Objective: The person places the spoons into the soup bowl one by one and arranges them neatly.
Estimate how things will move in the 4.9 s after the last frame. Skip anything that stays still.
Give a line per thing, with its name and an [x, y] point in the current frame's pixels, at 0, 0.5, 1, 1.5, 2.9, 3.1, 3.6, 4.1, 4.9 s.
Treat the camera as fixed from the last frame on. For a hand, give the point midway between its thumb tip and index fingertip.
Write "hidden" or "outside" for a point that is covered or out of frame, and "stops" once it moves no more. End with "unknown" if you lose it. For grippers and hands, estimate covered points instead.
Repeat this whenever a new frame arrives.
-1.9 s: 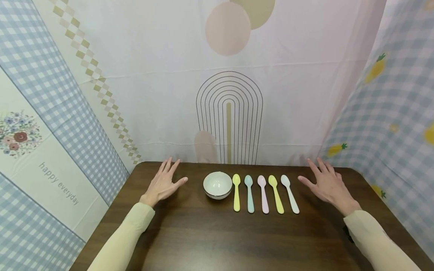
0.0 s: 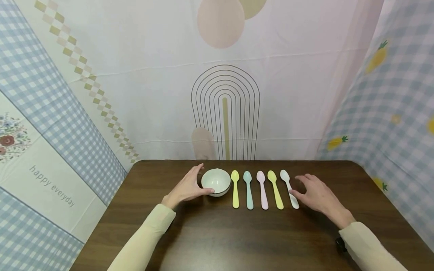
white plastic spoon: [290, 188] [290, 188] [290, 188] [289, 188] [288, 187] [289, 187] [289, 186] [289, 184] [279, 178]
right hand: [294, 184] [294, 192] [292, 197] [293, 198] [294, 200] [294, 199] [295, 199] [294, 198] [283, 192]

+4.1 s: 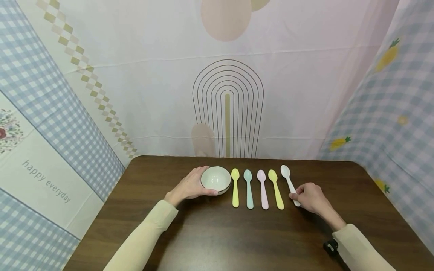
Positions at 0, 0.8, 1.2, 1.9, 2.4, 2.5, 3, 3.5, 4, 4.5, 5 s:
white plastic spoon: [290, 184] [280, 178] [267, 179] [247, 184] [240, 186] [238, 186] [234, 187] [230, 189] [226, 190] [223, 190] [221, 188]
right hand: [294, 198] [284, 192] [272, 193] [254, 198] [247, 198] [247, 198] [241, 196] [236, 196] [232, 197] [229, 195] [225, 197]

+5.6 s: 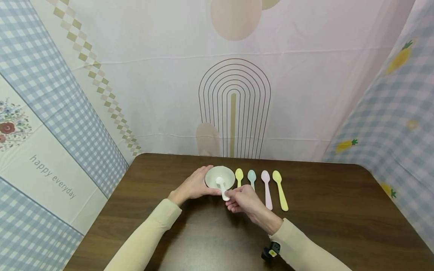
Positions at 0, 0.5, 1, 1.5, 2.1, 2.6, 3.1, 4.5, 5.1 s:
right hand: [226, 197] [227, 195] [230, 194] [234, 192] [241, 191] [250, 192] [258, 192] [276, 196] [282, 199]

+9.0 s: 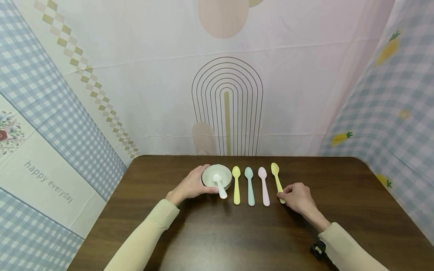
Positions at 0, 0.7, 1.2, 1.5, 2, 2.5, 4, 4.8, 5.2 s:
yellow plastic spoon: [278, 183] [279, 181] [278, 181] [277, 180] [275, 180] [273, 181] [263, 184] [259, 185] [258, 185]
right hand: [282, 196] [282, 195] [282, 195] [280, 195] [278, 195] [276, 196] [267, 199] [264, 200] [263, 201]

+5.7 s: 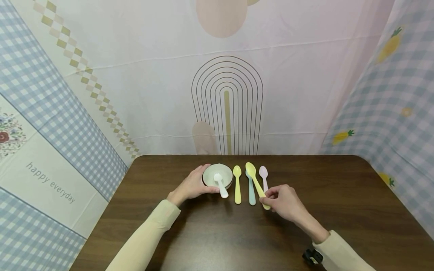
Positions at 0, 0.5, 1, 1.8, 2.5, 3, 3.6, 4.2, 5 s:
yellow plastic spoon: [258, 185] [256, 186] [252, 185] [248, 186] [242, 186] [238, 186] [233, 185] [232, 185] [230, 184]
right hand: [263, 201] [261, 201] [258, 201] [254, 201] [248, 202] [244, 202] [240, 200] [238, 200] [236, 198]

